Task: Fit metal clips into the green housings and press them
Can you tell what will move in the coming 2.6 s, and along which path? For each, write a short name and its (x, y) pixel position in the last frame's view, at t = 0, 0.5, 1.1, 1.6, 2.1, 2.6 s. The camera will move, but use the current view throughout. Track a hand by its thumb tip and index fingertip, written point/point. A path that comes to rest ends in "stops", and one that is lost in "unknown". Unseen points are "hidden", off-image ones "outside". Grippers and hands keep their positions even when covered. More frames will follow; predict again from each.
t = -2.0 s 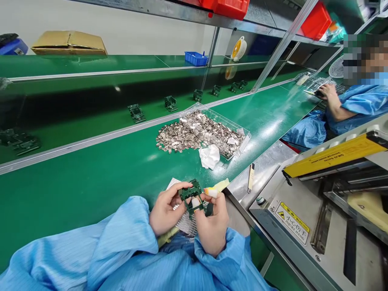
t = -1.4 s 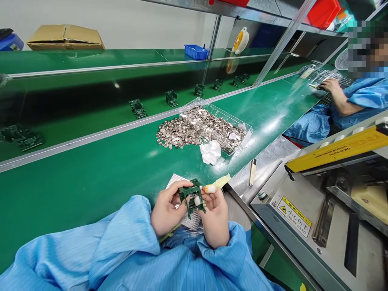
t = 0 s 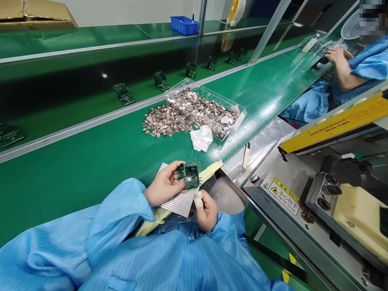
green plastic housing: (189, 175) (188, 176) (187, 175) (184, 173) (187, 178) (237, 224)
left hand: (193, 183)/(189, 168) (191, 184)/(188, 168) (186, 179)/(185, 165) (183, 178)/(180, 165) (183, 181)/(182, 168) (231, 221)/(243, 204)
right hand: (195, 197)/(192, 204) (196, 201)/(193, 200) (205, 183)/(204, 182) (188, 176)/(185, 171) (188, 174)/(197, 160) (242, 276)/(252, 208)

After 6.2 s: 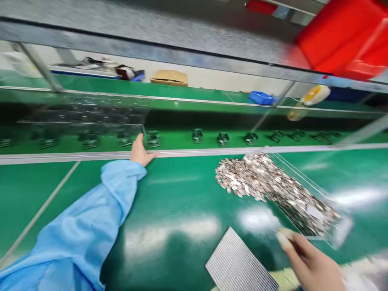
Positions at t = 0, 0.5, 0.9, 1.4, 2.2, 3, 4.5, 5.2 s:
green plastic housing: (153, 139) (155, 140) (154, 139) (203, 193) (266, 270) (263, 276) (277, 267) (275, 266)
left hand: (157, 154)/(144, 136) (162, 148)/(150, 138) (161, 148)/(150, 136) (212, 208)/(200, 187) (265, 287)/(261, 252) (263, 284)/(256, 258) (283, 282)/(266, 248) (280, 285)/(264, 249)

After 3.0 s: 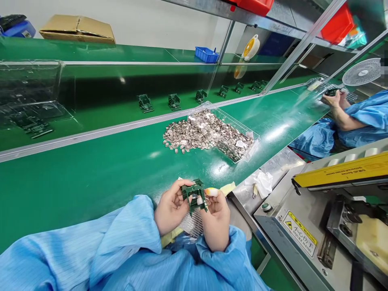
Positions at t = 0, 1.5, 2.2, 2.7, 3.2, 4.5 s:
green plastic housing: (195, 196) (208, 186) (207, 186) (205, 187) (208, 191) outside
left hand: (197, 200)/(194, 187) (212, 193)/(204, 178) (210, 195)/(203, 179) (206, 192)/(200, 178) (200, 194)/(201, 181) outside
right hand: (198, 199)/(203, 194) (205, 220)/(203, 229) (209, 231)/(208, 231) (223, 204)/(222, 201) (204, 193)/(204, 189) unknown

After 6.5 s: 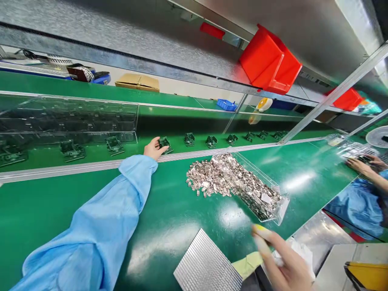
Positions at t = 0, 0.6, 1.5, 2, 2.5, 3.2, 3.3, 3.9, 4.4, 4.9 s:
green plastic housing: (164, 145) (176, 144) stops
green plastic housing: (115, 145) (115, 145) (202, 216) (236, 253) (237, 264) (236, 262) (235, 261) (237, 264) (240, 264) (243, 265)
left hand: (168, 148)/(159, 140) (115, 157)/(95, 145) (207, 232)/(195, 205) (237, 268)/(214, 234) (235, 282)/(218, 245) (230, 284)/(219, 242) (227, 285)/(220, 244) (226, 289)/(222, 248) (232, 283)/(225, 248) (232, 280)/(227, 249)
right hand: (257, 240)/(252, 230) (198, 184)/(193, 183) (238, 255)/(224, 242) outside/(233, 282) (239, 288)/(235, 276) outside/(231, 284) outside (239, 288)/outside (236, 290)/outside outside

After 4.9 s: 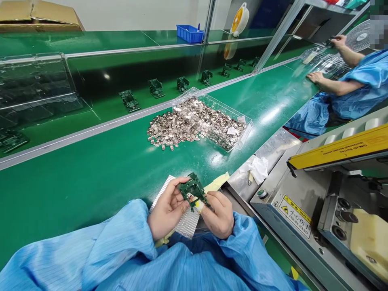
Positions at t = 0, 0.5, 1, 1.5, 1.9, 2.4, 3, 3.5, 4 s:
green plastic housing: (193, 189) (192, 189) (194, 190) (195, 190) (194, 190) (195, 187) (194, 190) (195, 191) (199, 197)
left hand: (192, 201)/(189, 181) (193, 200)/(190, 181) (193, 200)/(191, 181) (193, 196)/(191, 181) (193, 195)/(191, 180) (191, 192)/(190, 178) (190, 195)/(191, 180) (190, 196)/(193, 180) (194, 201)/(195, 188)
right hand: (202, 205)/(198, 212) (203, 202)/(200, 213) (202, 203)/(198, 210) (203, 202)/(198, 211) (202, 204)/(201, 216) (203, 197)/(203, 205) (205, 200)/(208, 210) (202, 199)/(200, 199) (202, 201)/(201, 202)

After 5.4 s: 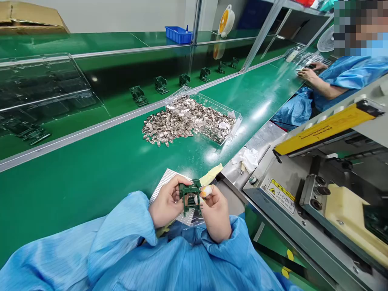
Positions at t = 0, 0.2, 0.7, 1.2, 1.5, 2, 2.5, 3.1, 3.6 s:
green plastic housing: (190, 195) (191, 196) (187, 177) (186, 172) (186, 174) (186, 176) (188, 181) (191, 183) (191, 183)
left hand: (196, 202)/(190, 187) (196, 200)/(189, 185) (190, 179)/(185, 171) (187, 171)/(185, 166) (187, 173)/(186, 167) (184, 175)/(185, 172) (186, 180)/(187, 173) stops
right hand: (193, 198)/(200, 195) (203, 199)/(208, 195) (196, 201)/(194, 206) (197, 203)/(197, 212) (205, 205)/(202, 212) (213, 198)/(212, 197) (201, 189)/(195, 184) (199, 192)/(191, 179) (195, 189)/(190, 180)

